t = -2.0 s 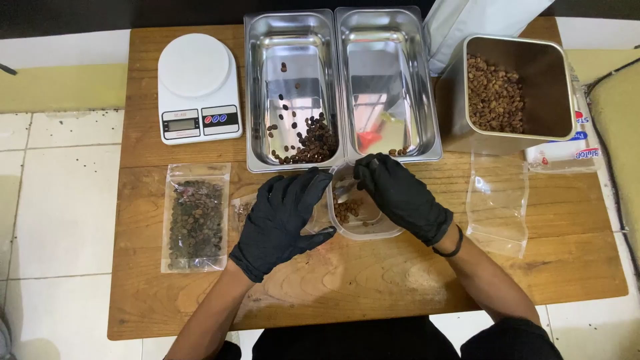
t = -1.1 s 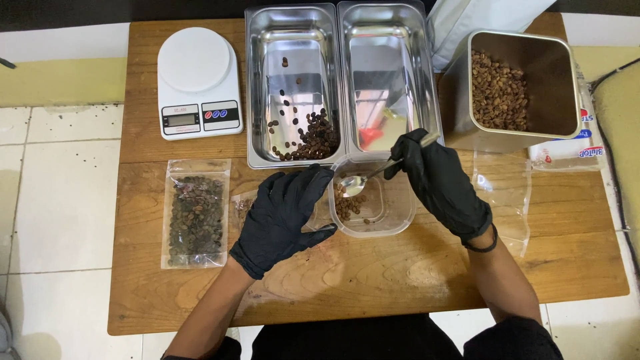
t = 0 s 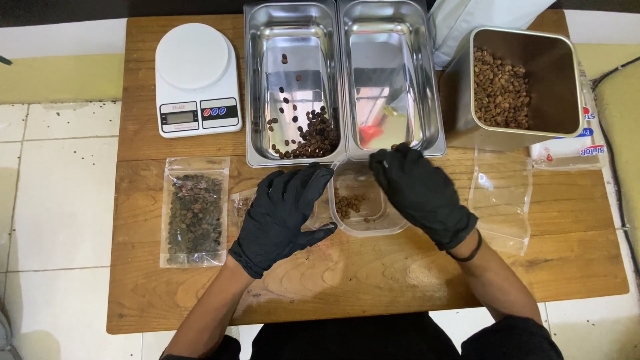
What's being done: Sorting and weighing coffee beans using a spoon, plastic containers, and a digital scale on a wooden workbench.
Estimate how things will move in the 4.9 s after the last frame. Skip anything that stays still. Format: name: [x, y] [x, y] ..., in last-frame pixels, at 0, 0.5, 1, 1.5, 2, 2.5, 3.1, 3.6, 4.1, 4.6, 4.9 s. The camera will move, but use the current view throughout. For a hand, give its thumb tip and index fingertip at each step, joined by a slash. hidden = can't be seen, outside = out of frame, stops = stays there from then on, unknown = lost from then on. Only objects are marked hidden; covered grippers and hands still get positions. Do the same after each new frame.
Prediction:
metal spoon: [382, 168] [361, 182] [353, 187] [379, 174] [387, 175] [360, 177] [357, 188] [367, 182] [381, 180] [385, 175] [366, 180]
left hand: [342, 249]/[320, 166] [336, 249]/[326, 173] [337, 243]/[327, 175] [340, 242]/[324, 172] [338, 234]/[328, 174] [338, 234]/[327, 173] [337, 234]/[329, 173] [341, 231]/[325, 170] [338, 233]/[328, 174] stops
right hand: [375, 172]/[380, 155] [368, 184]/[366, 163] [363, 188]/[364, 172] [395, 155]/[393, 157] [394, 178]/[398, 168] [370, 177]/[378, 167] [364, 184]/[374, 160] [367, 169]/[371, 155] [397, 165]/[396, 160] [388, 162]/[395, 148] [367, 174]/[377, 161]

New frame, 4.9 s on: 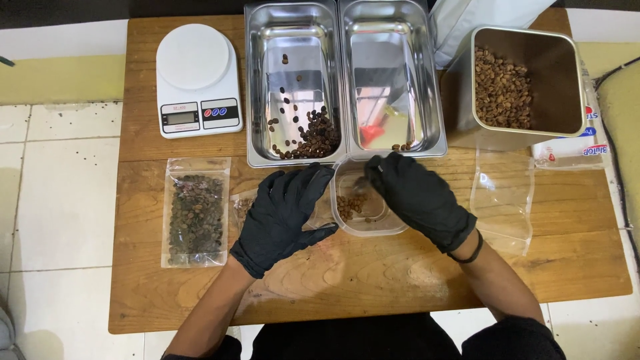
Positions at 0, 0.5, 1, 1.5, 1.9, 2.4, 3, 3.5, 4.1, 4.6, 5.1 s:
metal spoon: [366, 180] [353, 190] [362, 183] [379, 181] [378, 169] [364, 178] [362, 188] [362, 189] [367, 186] [352, 187] [357, 189]
left hand: [336, 235]/[327, 175] [334, 234]/[328, 175] [336, 235]/[328, 174] [338, 234]/[326, 173] [336, 235]/[327, 175] [336, 234]/[327, 174] [337, 233]/[326, 173] [348, 229]/[323, 168] [338, 232]/[326, 175] stops
right hand: [367, 174]/[376, 161] [355, 180]/[366, 159] [370, 168]/[376, 156] [386, 171]/[381, 168] [380, 167]/[375, 165] [370, 173]/[377, 162] [361, 172]/[366, 169] [378, 182]/[374, 191] [364, 179]/[377, 164] [363, 183]/[367, 163] [359, 172]/[359, 161]

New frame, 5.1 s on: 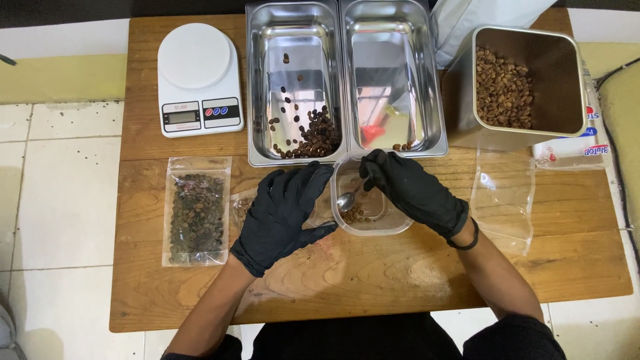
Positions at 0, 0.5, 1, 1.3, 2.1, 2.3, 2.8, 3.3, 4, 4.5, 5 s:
metal spoon: [358, 188] [379, 176] [382, 171] [392, 183] [354, 183] [360, 181] [367, 189] [381, 181] [365, 188] [356, 185] [378, 181]
right hand: [360, 171]/[360, 160] [380, 158]/[382, 156] [393, 168]/[396, 163] [394, 173]/[395, 150] [369, 178]/[369, 151] [369, 177]/[373, 152] [370, 172]/[369, 174] [381, 166]/[378, 171] [366, 179]/[376, 160] [358, 169]/[369, 158] [390, 166]/[396, 174]

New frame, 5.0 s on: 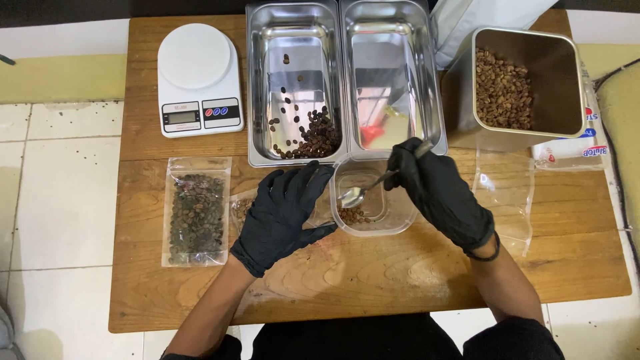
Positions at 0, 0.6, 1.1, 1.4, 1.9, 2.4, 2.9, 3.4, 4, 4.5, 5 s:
metal spoon: [378, 181] [377, 178] [357, 185] [365, 187] [380, 177] [365, 183] [351, 187] [331, 211] [389, 179] [364, 187] [367, 187]
left hand: [337, 229]/[329, 171] [337, 229]/[329, 172] [337, 229]/[328, 172] [337, 227]/[329, 171] [337, 227]/[329, 170] [337, 226]/[330, 170] [335, 228]/[327, 171] [333, 251]/[318, 178] [332, 238]/[331, 183] [335, 238]/[330, 178] [336, 239]/[328, 175]
right hand: [390, 166]/[396, 175] [377, 171]/[381, 150] [358, 166]/[365, 152] [374, 160]/[376, 155] [399, 148]/[397, 160] [377, 166]/[377, 161] [367, 200]/[359, 194] [350, 217]/[340, 215] [405, 166]/[396, 160] [363, 180]/[381, 155] [374, 162]/[379, 167]

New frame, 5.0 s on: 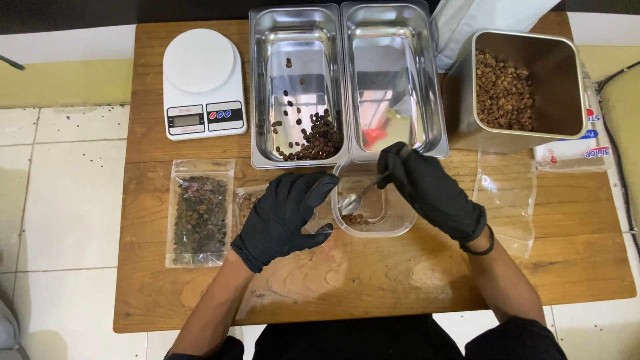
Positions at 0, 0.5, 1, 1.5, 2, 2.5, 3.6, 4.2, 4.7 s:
metal spoon: [369, 187] [364, 189] [360, 180] [354, 194] [372, 179] [362, 189] [371, 180] [354, 186] [356, 193]
left hand: [338, 239]/[330, 175] [335, 241]/[331, 178] [339, 243]/[332, 177] [339, 243]/[330, 175] [340, 242]/[332, 179] [339, 245]/[333, 178] [343, 248]/[330, 177] [344, 246]/[330, 176] [350, 246]/[330, 174]
right hand: [376, 163]/[381, 167] [390, 168]/[373, 182] [360, 169]/[376, 152] [356, 183]/[361, 162] [376, 164]/[382, 152] [364, 168]/[367, 169] [372, 180]/[379, 162] [361, 183]/[363, 179] [355, 183]/[365, 168]

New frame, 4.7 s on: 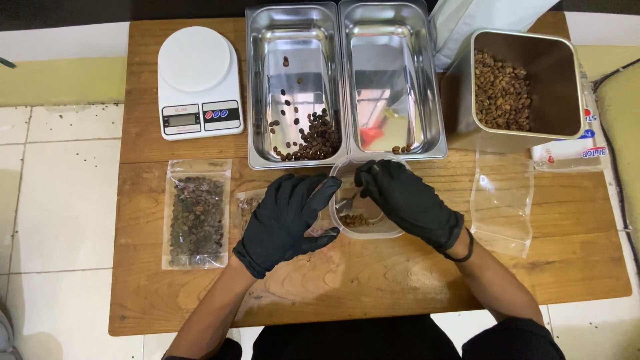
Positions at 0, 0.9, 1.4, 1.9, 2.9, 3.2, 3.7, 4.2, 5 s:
metal spoon: [355, 195] [376, 185] [363, 189] [355, 180] [378, 183] [363, 190] [358, 190] [363, 197] [371, 184]
left hand: [349, 248]/[329, 176] [341, 258]/[331, 181] [345, 253]/[331, 176] [340, 242]/[332, 178] [339, 227]/[335, 180] [339, 227]/[336, 181] [336, 227]/[333, 181] [353, 242]/[325, 168] [339, 228]/[335, 180]
right hand: [354, 184]/[363, 169] [393, 158]/[387, 155] [378, 175]/[375, 169] [364, 179]/[366, 171] [410, 146]/[392, 182] [395, 168]/[378, 186] [375, 183]/[367, 184] [360, 190]/[368, 176] [398, 152]/[381, 172]

